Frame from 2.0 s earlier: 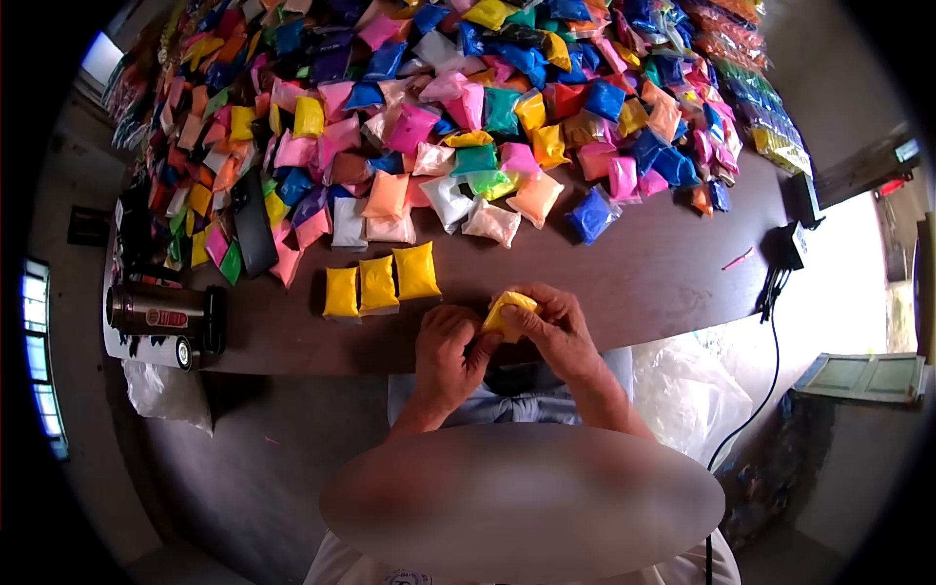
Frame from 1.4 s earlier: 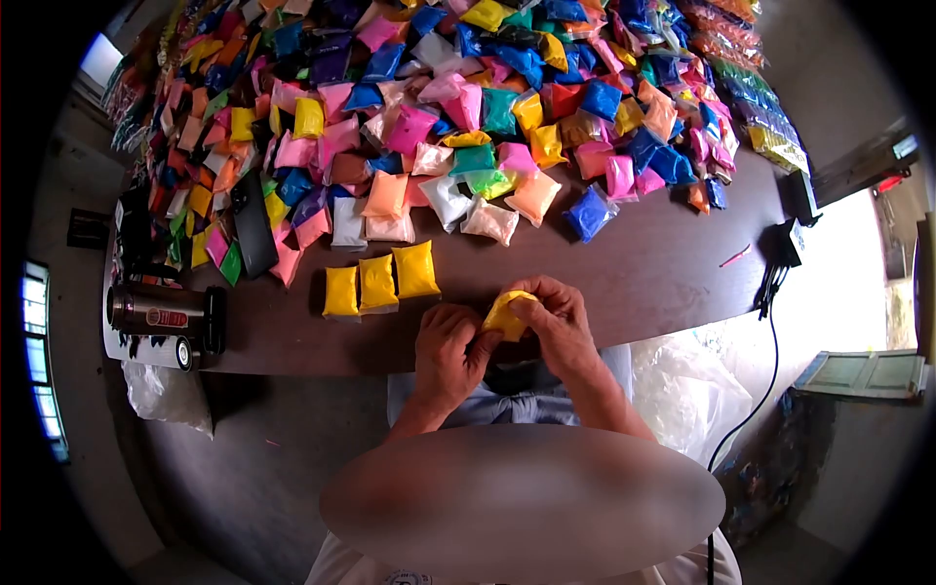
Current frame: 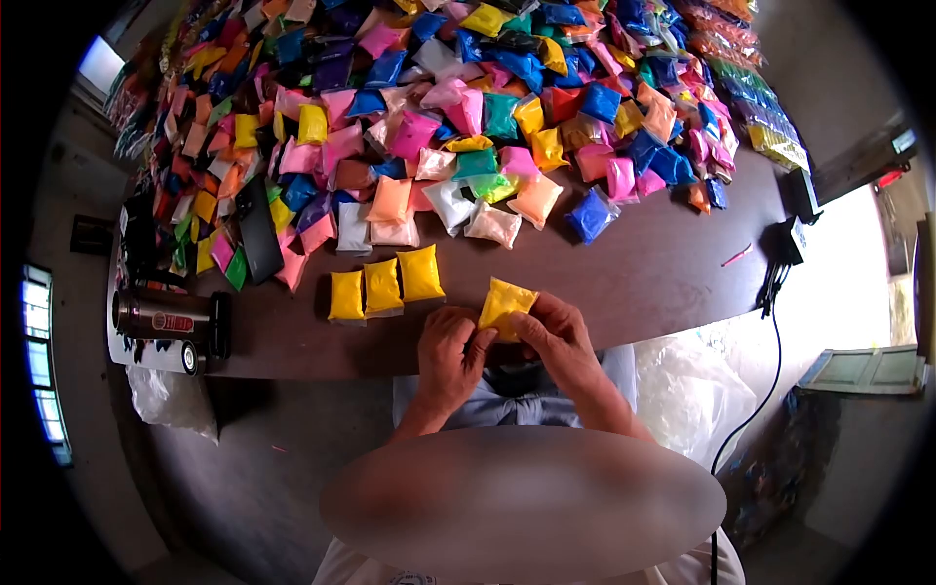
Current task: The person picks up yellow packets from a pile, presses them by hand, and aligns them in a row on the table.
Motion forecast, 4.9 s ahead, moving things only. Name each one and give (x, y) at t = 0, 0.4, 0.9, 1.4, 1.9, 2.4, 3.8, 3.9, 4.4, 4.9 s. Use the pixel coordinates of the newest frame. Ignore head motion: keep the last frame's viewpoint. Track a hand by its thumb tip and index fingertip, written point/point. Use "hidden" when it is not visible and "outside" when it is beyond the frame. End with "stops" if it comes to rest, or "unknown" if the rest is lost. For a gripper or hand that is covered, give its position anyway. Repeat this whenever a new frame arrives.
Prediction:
yellow packet: (506, 309) (505, 303) (473, 266) (465, 270) stops
yellow packet: (547, 149) (547, 149) (547, 149) (547, 149) (547, 149) (547, 149) (532, 324) (541, 293) (515, 252) (521, 269)
peach-orange packet: (535, 200) (535, 200) (535, 200) (535, 200) (535, 200) (535, 200) (516, 305) (530, 268) (547, 184) (547, 184)
pale pink packet: (494, 225) (494, 225) (494, 225) (494, 225) (494, 225) (494, 225) (494, 225) (494, 225) (483, 228) (504, 191)
left hand: (495, 327)/(476, 333) (497, 329)/(479, 332) (499, 336)/(486, 339) stops
right hand: (516, 313)/(508, 314) (513, 315)/(509, 300) (475, 275)/(493, 253) (477, 277)/(480, 253) (479, 274)/(480, 249) (553, 199)/(555, 189) (537, 320)/(532, 303) (545, 289)/(543, 272) (522, 238)/(510, 227) (528, 265)/(524, 258)

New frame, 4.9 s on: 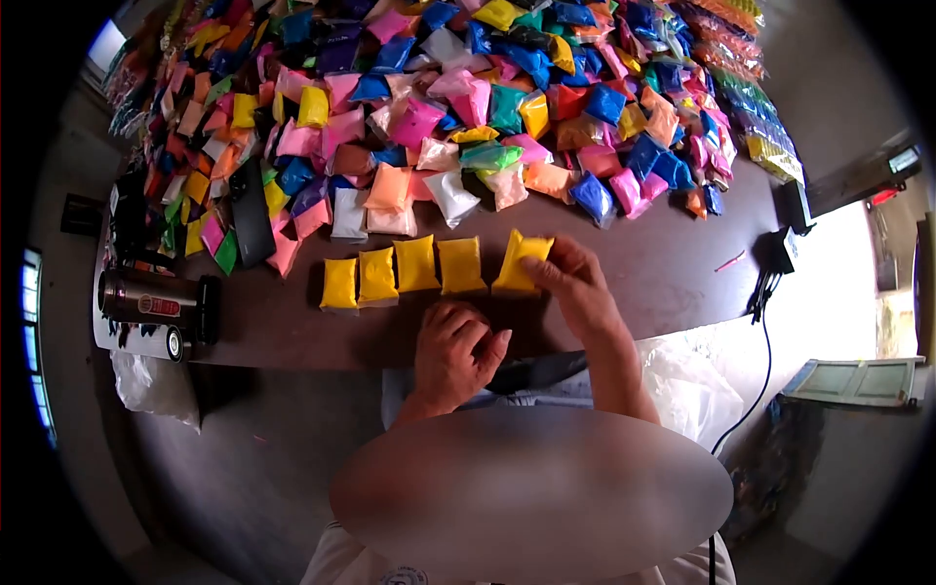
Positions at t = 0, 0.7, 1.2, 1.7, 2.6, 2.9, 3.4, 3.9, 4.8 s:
yellow packet: (522, 263) (512, 312) (510, 315) (532, 316) (518, 317) stops
left hand: (502, 332)/(485, 337) (505, 334)/(487, 331) (494, 330)/(482, 326) (485, 327)/(481, 336) (483, 330)/(478, 334) (482, 330)/(478, 333) (483, 330)/(480, 329) (485, 331)/(479, 334) (500, 343)/(483, 338)
right hand: (529, 259)/(525, 253) (514, 305)/(509, 294) (512, 314)/(500, 307) (531, 316)/(514, 303) (504, 334)/(499, 303) (501, 333)/(499, 303) (508, 326)/(503, 300) (505, 323)/(503, 295) (520, 304)/(503, 297)

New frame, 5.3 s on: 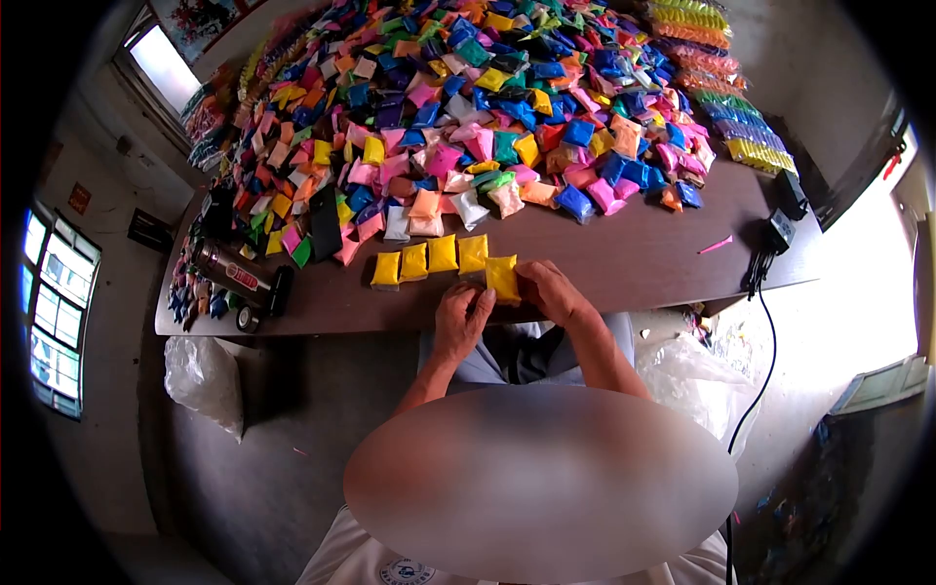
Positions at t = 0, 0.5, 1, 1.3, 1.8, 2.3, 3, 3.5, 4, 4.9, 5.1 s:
yellow packet: (502, 278) (497, 284) (490, 283) (489, 281) (490, 282) (493, 279) (503, 254) (503, 248) (496, 246) stops
left hand: (491, 294)/(486, 298) (489, 293)/(486, 302) (486, 294)/(487, 301) (481, 292)/(485, 299) (480, 290)/(484, 299) (484, 294)/(484, 292) (495, 300)/(485, 303) (496, 307)/(485, 311) (497, 319)/(490, 313) (508, 364)/(489, 329) (502, 366)/(494, 362)
right hand: (522, 263)/(504, 268) (501, 282)/(491, 273) (490, 279)/(490, 271) (491, 277)/(491, 276) (506, 261)/(495, 274) (491, 284)/(483, 273) (506, 253)/(516, 242) (507, 254)/(516, 233) (475, 267)/(478, 243) (388, 305)/(389, 269) (432, 292)/(436, 255)

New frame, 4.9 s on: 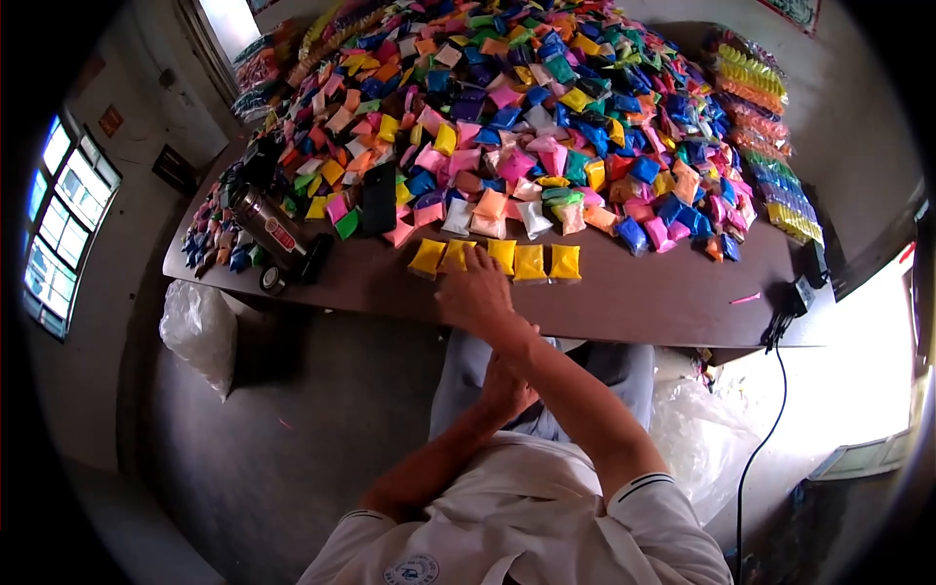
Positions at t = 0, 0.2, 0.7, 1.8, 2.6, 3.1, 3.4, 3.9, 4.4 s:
yellow packet: (553, 181) (553, 181) (553, 181) (553, 181) (571, 202) (571, 370) (582, 388) stops
left hand: (549, 376)/(542, 339) (542, 377)/(535, 372) (537, 389)/(531, 387) (545, 384)/(535, 386) (543, 378)/(532, 383) (549, 354)/(563, 372) (574, 390)/(566, 397) (572, 398)/(563, 407) (565, 398)/(561, 416)
right hand: (443, 297)/(450, 261) (491, 292)/(502, 257) (485, 302)/(498, 268) (569, 182)/(573, 171) (592, 210)/(591, 197) (592, 374)/(591, 369) (595, 392)/(598, 374) (586, 388)/(575, 386) (582, 389)/(574, 388)

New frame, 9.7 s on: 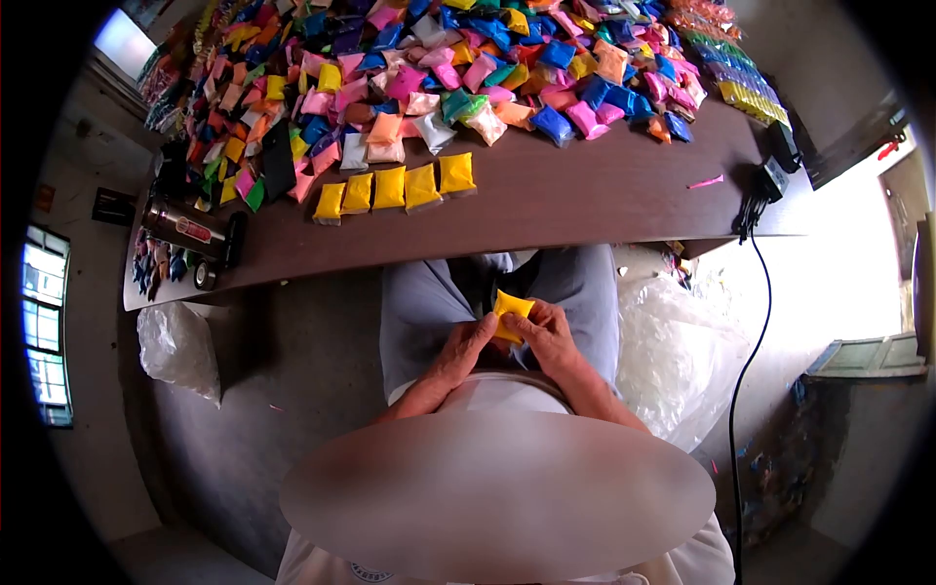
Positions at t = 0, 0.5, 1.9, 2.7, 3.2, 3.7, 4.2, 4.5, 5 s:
yellow packet: (510, 314) (507, 316) (512, 176) (490, 169) stops
yellow packet: (516, 76) (516, 76) (516, 76) (516, 76) (516, 76) (523, 74) (527, 281) (520, 322) (503, 312)
left hand: (487, 314)/(505, 338) (488, 318)/(510, 334) (491, 317)/(495, 335) (476, 306)/(487, 323) (473, 305)/(481, 325) (471, 305)/(479, 326) (475, 304)/(489, 326) (491, 318)/(506, 335) (481, 310)/(496, 327)
right hand: (511, 315)/(503, 312) (526, 309)/(505, 308) (506, 173)/(524, 166) (501, 167)/(504, 157) (517, 102)/(520, 78) (525, 81)/(533, 75) (542, 262)/(531, 252) (517, 307)/(507, 295) (501, 313)/(496, 301)

